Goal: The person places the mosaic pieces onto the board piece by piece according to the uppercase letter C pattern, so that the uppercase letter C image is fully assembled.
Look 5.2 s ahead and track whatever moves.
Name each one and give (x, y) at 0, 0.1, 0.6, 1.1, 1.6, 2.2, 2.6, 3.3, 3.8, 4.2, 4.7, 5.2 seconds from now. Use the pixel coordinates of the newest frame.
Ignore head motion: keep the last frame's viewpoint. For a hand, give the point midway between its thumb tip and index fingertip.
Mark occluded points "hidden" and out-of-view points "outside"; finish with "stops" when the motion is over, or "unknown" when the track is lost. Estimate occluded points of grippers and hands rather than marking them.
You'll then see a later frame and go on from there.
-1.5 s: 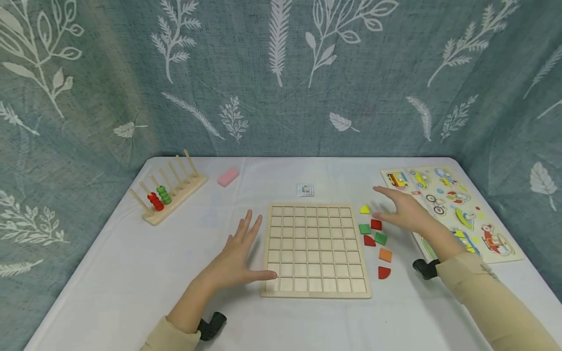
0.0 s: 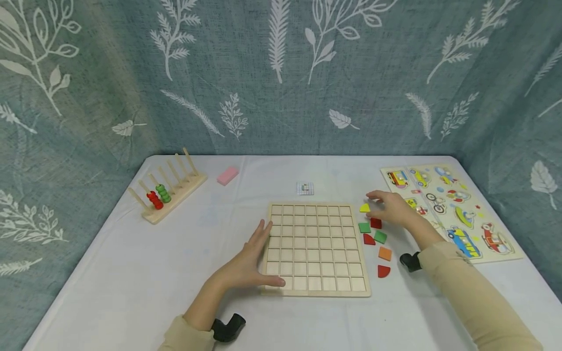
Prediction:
yellow mosaic piece: (364, 208) (364, 208) (364, 208) (364, 207) (365, 206) (358, 205) (353, 206) (341, 209) (327, 210) (318, 212) (311, 213) (303, 215)
right hand: (352, 204) (351, 205) (351, 206) (351, 205) (352, 205) (347, 203) (341, 204) (329, 207) (316, 208) (308, 209) (300, 211) (293, 212)

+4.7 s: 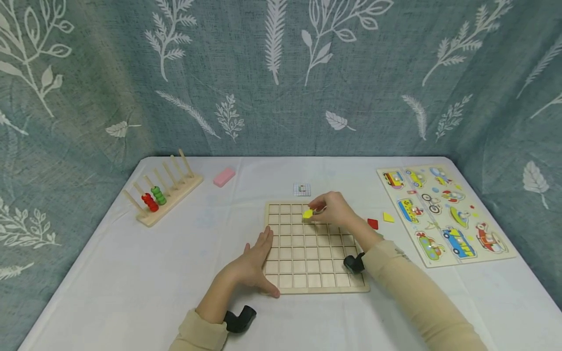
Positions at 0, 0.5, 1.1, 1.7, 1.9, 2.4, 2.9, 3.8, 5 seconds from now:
yellow mosaic piece: (307, 214) (300, 216) stops
right hand: (297, 212) (290, 214) (287, 215) (286, 217) (286, 217) (288, 215) (293, 211) (307, 207) (339, 209)

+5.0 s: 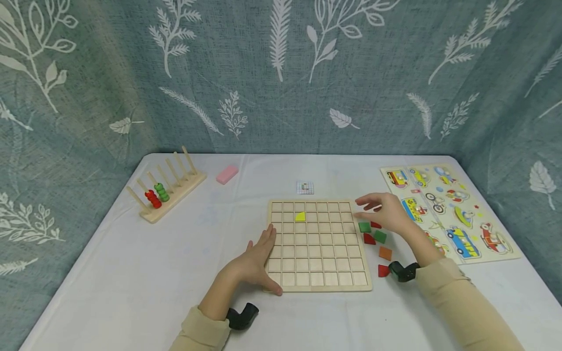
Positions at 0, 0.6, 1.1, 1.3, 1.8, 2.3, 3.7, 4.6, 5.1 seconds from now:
red square mosaic piece: (376, 224) (376, 224) (376, 224) (376, 224) (376, 222) (376, 222) (368, 220) (347, 219) (336, 218)
right hand: (342, 207) (352, 214) (358, 217) (359, 217) (362, 220) (364, 221) (356, 218) (337, 218) (326, 217)

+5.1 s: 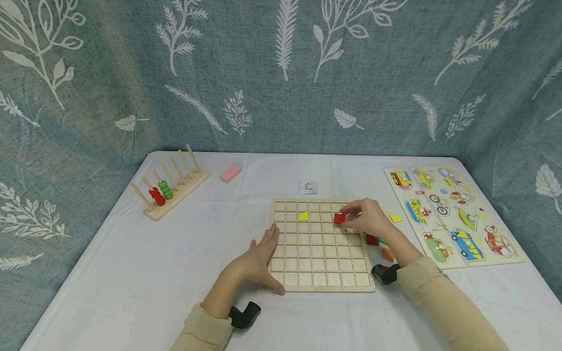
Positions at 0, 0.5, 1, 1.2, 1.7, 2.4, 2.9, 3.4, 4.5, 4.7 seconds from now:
red square mosaic piece: (339, 218) (328, 217) (322, 216) (320, 216) (317, 215) stops
right hand: (329, 217) (318, 214) (311, 213) (309, 213) (306, 213) (305, 214) (304, 214) (308, 212) (325, 207) (330, 206)

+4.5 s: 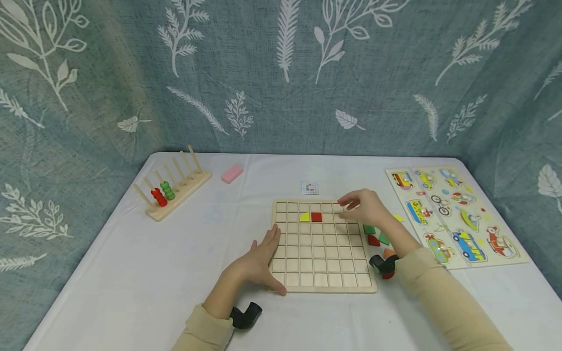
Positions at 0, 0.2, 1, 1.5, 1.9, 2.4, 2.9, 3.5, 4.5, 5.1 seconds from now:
right hand: (326, 208) (331, 207) (354, 206) (367, 209) (375, 212) (380, 215) stops

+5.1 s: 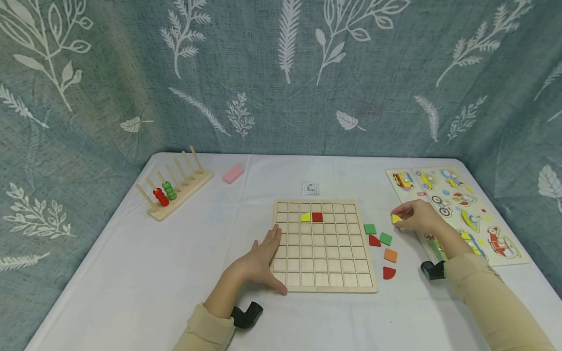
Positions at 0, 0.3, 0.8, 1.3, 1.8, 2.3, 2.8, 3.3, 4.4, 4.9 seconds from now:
yellow mosaic piece: (396, 218) (393, 219) (383, 217) (374, 216) (360, 216) (347, 215) (337, 215) (330, 216) stops
right hand: (379, 218) (376, 218) (366, 217) (357, 216) (344, 215) (332, 214) (322, 215) (316, 216) stops

